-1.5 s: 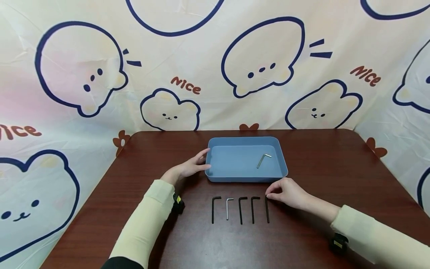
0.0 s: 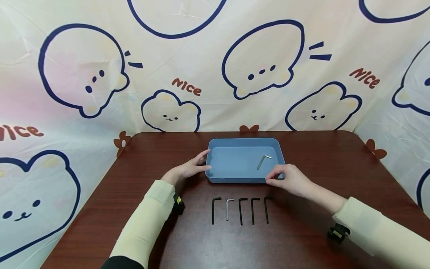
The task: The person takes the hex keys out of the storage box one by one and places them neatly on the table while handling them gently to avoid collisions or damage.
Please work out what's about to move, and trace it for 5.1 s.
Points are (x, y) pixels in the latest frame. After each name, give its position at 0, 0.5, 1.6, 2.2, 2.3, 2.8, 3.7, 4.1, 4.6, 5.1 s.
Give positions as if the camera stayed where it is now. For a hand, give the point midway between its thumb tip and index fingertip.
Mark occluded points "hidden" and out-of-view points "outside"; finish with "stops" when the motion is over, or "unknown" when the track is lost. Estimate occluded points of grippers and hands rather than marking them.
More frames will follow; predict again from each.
shiny silver hex key: (262, 161) (262, 161) (262, 161) (262, 161) (262, 161) (262, 161) (257, 163) (256, 164) stops
right hand: (262, 182) (264, 167) (266, 148) (261, 150) (260, 151) (261, 153) (255, 157) stops

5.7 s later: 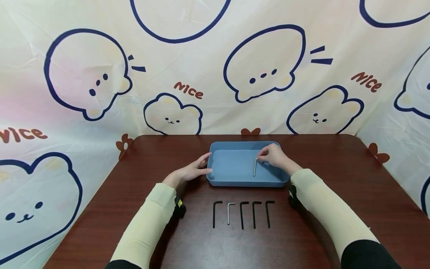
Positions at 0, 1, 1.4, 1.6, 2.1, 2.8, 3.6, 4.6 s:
shiny silver hex key: (255, 165) (258, 158) (262, 158) (265, 159) (274, 164) (279, 179) (284, 207) (283, 214)
right hand: (253, 158) (256, 150) (259, 149) (262, 150) (270, 155) (275, 168) (280, 195) (276, 203)

